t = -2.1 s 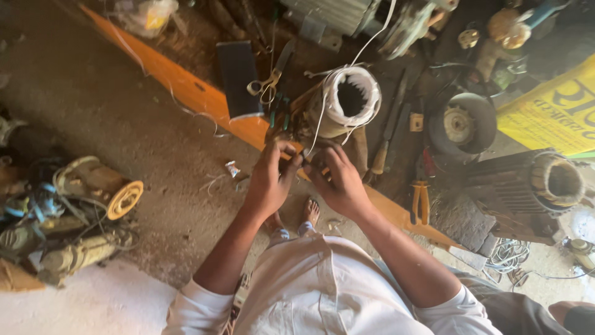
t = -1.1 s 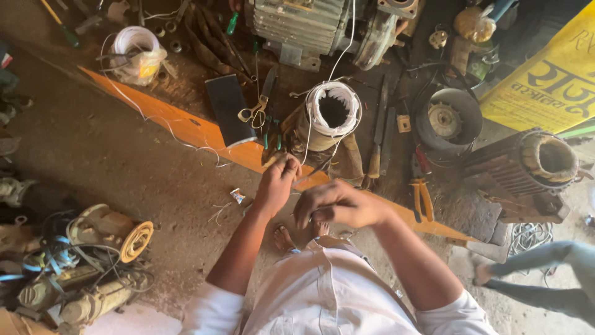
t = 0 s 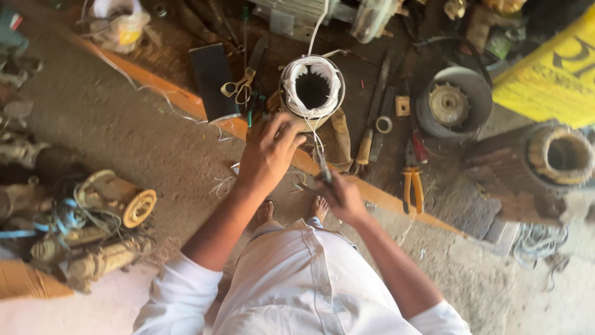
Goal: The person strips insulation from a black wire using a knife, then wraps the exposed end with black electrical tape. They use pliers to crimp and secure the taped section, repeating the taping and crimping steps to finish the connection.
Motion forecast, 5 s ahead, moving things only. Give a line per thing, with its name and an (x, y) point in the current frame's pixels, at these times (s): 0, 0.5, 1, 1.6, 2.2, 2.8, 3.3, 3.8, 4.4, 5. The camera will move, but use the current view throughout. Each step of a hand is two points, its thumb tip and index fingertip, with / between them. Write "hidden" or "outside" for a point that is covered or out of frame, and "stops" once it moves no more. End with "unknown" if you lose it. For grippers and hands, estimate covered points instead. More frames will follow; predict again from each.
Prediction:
short black cable with coloured cores: (324, 172) (355, 207) (373, 208) (379, 195) (381, 194) (384, 188) (367, 189) (370, 188) (374, 191) (369, 192)
long white lead wire: (319, 23) (319, 23) (319, 23) (319, 23) (319, 23) (319, 23) (324, 22) (457, 34) (321, 163) (291, 170)
left hand: (302, 139)/(301, 128) (325, 145)/(324, 145) (332, 141)/(340, 140) (380, 198)/(383, 176) (392, 185)/(384, 179) (389, 181)/(396, 174) (325, 38)/(316, 24) (375, 40)/(373, 42) (362, 108)/(358, 102) (332, 138)/(363, 139)
right hand: (315, 182)/(312, 169) (350, 211)/(358, 194) (378, 211)/(378, 206) (393, 186)/(384, 181) (390, 185)/(385, 183) (388, 185)/(380, 181) (371, 190)/(364, 185) (376, 187)/(370, 182) (381, 190)/(374, 184) (373, 186)/(371, 181)

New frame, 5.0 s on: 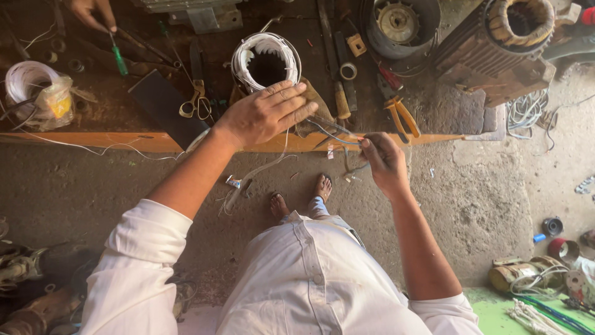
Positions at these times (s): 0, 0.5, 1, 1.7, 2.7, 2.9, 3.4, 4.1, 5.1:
knife with dark handle: (386, 92) (386, 92) (386, 92) (386, 92) (386, 92) (386, 92) (386, 92) (386, 92) (405, 98)
orange-handled pliers: (397, 110) (397, 110) (397, 110) (397, 110) (397, 110) (397, 110) (397, 110) (397, 110) (425, 103)
short black cable with coloured cores: (359, 141) (351, 138) (345, 145) (346, 146) (345, 147) (305, 136) (303, 139) stops
long white lead wire: (279, 156) (327, 121) (323, 124) (329, 125) (300, 115) (303, 120) (326, 130) (247, 110) (257, 113)
left hand: (302, 108)/(331, 94) (328, 115)/(318, 103) (334, 108)/(314, 96) (332, 113)/(319, 102) (342, 146)/(360, 137) (337, 161)/(349, 150) (312, 121)/(308, 125) (230, 111)/(227, 109) (234, 110)/(230, 113)
right hand: (360, 133)/(356, 130) (352, 123)/(353, 124) (346, 127)/(340, 130) (342, 132)/(340, 124) (345, 145)/(347, 142) (341, 159)/(342, 154) (348, 149)/(350, 147) (290, 65)/(287, 42) (392, 111)/(397, 95)

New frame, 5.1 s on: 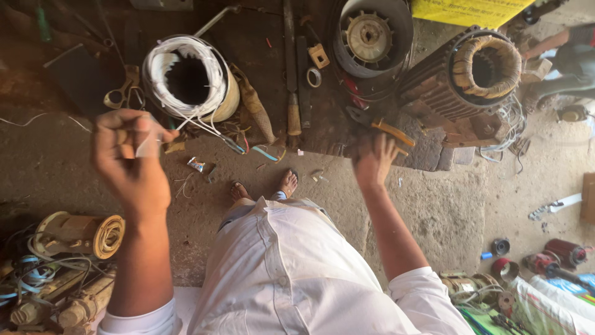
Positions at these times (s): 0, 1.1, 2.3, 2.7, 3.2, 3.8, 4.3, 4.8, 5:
knife with dark handle: (364, 123) (333, 139) (229, 136) (268, 161) (335, 159) (241, 138) (239, 163) (351, 156) (435, 144)
long white lead wire: (172, 130) (247, 106) (260, 128) (256, 147) (291, 146) (269, 149) (244, 156) (263, 156) (219, 134)
left hand: (147, 120)/(143, 121) (195, 101)/(206, 95) (227, 130)/(234, 125) (242, 156)/(238, 151) (237, 143)/(220, 143) (233, 150)/(213, 148) (240, 168)/(229, 155) (222, 153)/(205, 149) (209, 129)/(183, 134)
right hand: (353, 131)/(362, 115) (334, 128)/(333, 111) (243, 141)/(248, 114) (285, 175)/(289, 151) (333, 170)/(346, 135) (245, 154)/(259, 112) (255, 165)/(247, 133) (357, 167)/(353, 133) (428, 148)/(418, 154)

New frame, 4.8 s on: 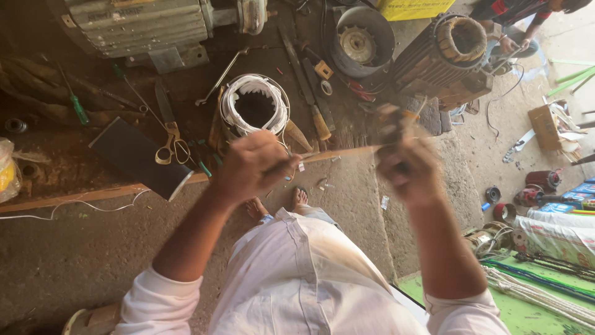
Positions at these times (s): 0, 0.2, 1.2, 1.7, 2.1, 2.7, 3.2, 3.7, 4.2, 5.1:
knife with dark handle: (402, 130) (460, 100) (439, 103) (331, 136) (358, 141) (337, 137) (359, 135) (331, 139) (433, 84) (319, 136)
long white lead wire: (335, 153) (289, 148) (281, 140) (317, 152) (339, 110) (352, 109) (348, 111) (354, 119) (349, 116) (366, 119)
left hand: (300, 161)/(281, 164) (282, 146)/(256, 159) (279, 140)/(256, 157) (313, 151)/(295, 155) (308, 135)/(287, 146) (307, 145)/(296, 147) (320, 138)/(300, 146) (296, 145)/(294, 151) (312, 147)/(288, 156) (312, 152)/(301, 148)
right hand: (405, 139)/(389, 116) (453, 107)/(447, 113) (441, 99)/(427, 88) (339, 142)/(321, 123) (375, 143)/(357, 127) (347, 140)/(325, 131) (369, 138)/(346, 129) (337, 142)/(317, 135) (434, 88)/(422, 75) (321, 147)/(307, 126)

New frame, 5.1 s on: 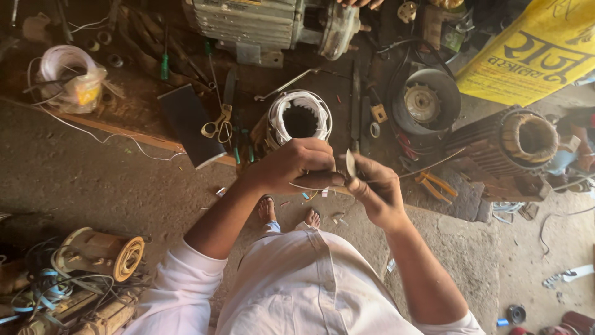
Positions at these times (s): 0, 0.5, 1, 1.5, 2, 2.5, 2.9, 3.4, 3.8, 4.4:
knife with dark handle: (352, 172) (449, 164) (373, 169) (351, 166) (444, 158) (447, 166) (441, 168) (445, 172) (447, 171) (362, 154)
long white lead wire: (402, 176) (350, 169) (374, 144) (397, 150) (385, 157) (386, 159) (380, 163) (377, 169) (377, 165) (373, 174)
left hand: (339, 183)/(331, 176) (326, 172)/(311, 174) (323, 153)/(298, 161) (325, 160)/(323, 169) (344, 168)/(336, 159) (369, 166)/(364, 165) (363, 162)/(361, 167) (350, 141)/(346, 145) (345, 174)/(339, 164) (338, 167)/(338, 162)
right hand: (350, 183)/(345, 159) (458, 170)/(449, 157) (367, 183)/(363, 154) (346, 179)/(337, 155) (413, 150)/(407, 144) (406, 159)/(400, 155) (398, 164)/(393, 158) (404, 170)/(398, 163) (412, 165)/(406, 159) (357, 174)/(362, 139)

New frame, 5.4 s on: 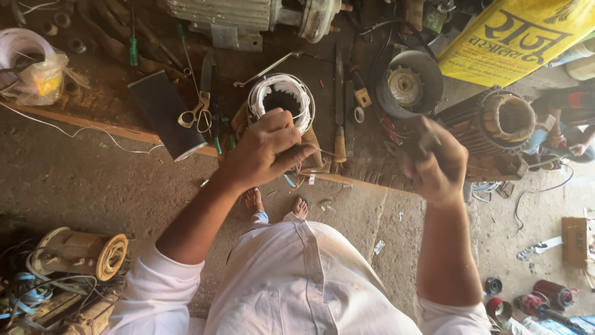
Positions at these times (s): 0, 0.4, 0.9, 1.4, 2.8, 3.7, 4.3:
knife with dark handle: (423, 147) (342, 162) (337, 159) (522, 128) (339, 166) (329, 155) (341, 158)
long white lead wire: (327, 153) (367, 139) (371, 147) (321, 162) (377, 138) (385, 147) (366, 130)
left hand: (314, 154)/(287, 154) (321, 152)/(297, 154) (310, 165)/(311, 163) (320, 163)/(290, 165) (315, 165)/(300, 170) (322, 172)/(322, 168) (307, 160)/(305, 155)
right hand: (415, 151)/(401, 134) (349, 176)/(334, 146) (347, 174)/(332, 154) (489, 143)/(485, 126) (343, 183)/(335, 163) (328, 166)/(319, 138) (343, 170)/(327, 146)

